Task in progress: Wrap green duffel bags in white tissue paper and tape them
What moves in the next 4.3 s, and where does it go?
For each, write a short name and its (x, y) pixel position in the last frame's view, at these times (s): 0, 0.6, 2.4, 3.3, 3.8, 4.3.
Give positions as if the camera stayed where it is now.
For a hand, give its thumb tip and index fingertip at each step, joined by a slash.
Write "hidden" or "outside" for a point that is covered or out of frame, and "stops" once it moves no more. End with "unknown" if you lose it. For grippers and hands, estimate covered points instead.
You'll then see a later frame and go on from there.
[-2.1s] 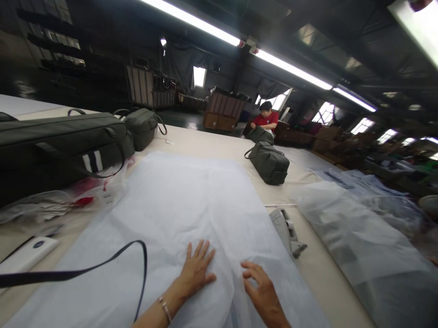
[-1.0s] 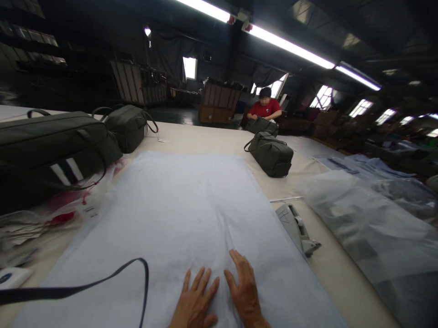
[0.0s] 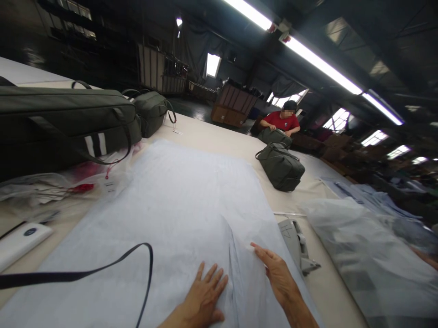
white tissue paper sheet: (188, 232) (190, 228) (204, 230) (185, 229) (186, 229) (192, 223)
piece of clear tape: hidden hidden hidden (209, 216) (221, 199) (221, 199)
left hand: (224, 320)/(230, 279) (213, 268)/(223, 255) (212, 266)/(221, 255) (218, 269)/(223, 255) (218, 268)/(223, 255) (215, 260)/(219, 245)
right hand: (255, 249)/(249, 246) (222, 284)/(220, 286) unknown

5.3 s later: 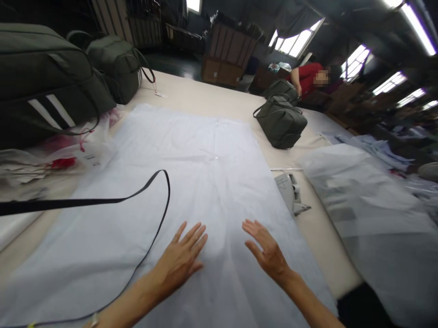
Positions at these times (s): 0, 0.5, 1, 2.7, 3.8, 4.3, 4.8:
white tissue paper sheet: (188, 210) (188, 224) (186, 226) (175, 221) (188, 196) stops
left hand: (202, 256)/(210, 235) (207, 294)/(218, 258) (213, 322)/(229, 283) unknown
right hand: (247, 243)/(241, 226) (257, 269)/(252, 254) (254, 294)/(245, 285) (231, 291)/(225, 275) (317, 209)/(311, 207) (306, 201)/(305, 203) (309, 228)/(310, 231)

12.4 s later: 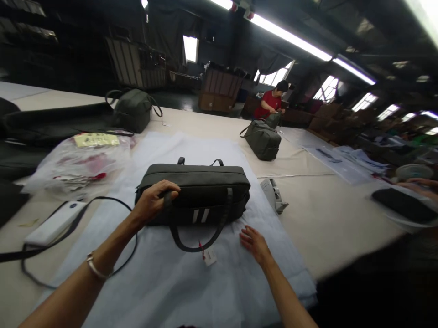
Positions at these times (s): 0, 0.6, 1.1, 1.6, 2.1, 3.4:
green duffel bag with white stripes: (194, 194) (189, 196) (194, 197) (192, 196) (182, 194) (183, 193)
left hand: (177, 193)/(178, 192) (178, 165)/(180, 172) (183, 163)/(182, 157) (176, 153)/(183, 167) (168, 145)/(181, 149) (181, 139)/(189, 159)
right hand: (245, 227)/(245, 226) (225, 194)/(224, 187) (216, 168)/(219, 162) (226, 163)/(228, 156) (213, 165)/(212, 158) (192, 139)/(191, 136)

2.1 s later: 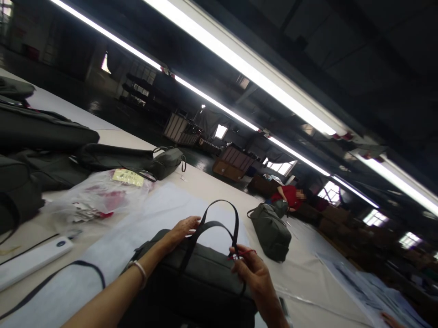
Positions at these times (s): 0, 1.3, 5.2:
green duffel bag with white stripes: (192, 284) (196, 284) (193, 263)
left hand: (199, 217)/(203, 221) (214, 218)/(210, 238) (110, 238)/(93, 251)
right hand: (237, 260)/(234, 248) (225, 224)/(223, 219) (214, 264)/(212, 249)

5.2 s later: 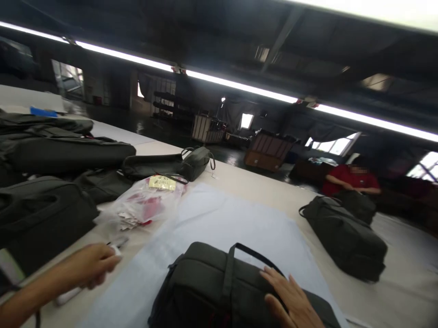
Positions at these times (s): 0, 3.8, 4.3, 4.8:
green duffel bag with white stripes: (236, 293) (213, 323) (213, 323) hidden
white tissue paper sheet: (219, 228) outside outside outside
white power bank: (88, 276) (48, 299) hidden hidden
left hand: (140, 255)/(126, 269) (197, 193)/(216, 202) (120, 257)/(125, 245) (193, 239)/(197, 215)

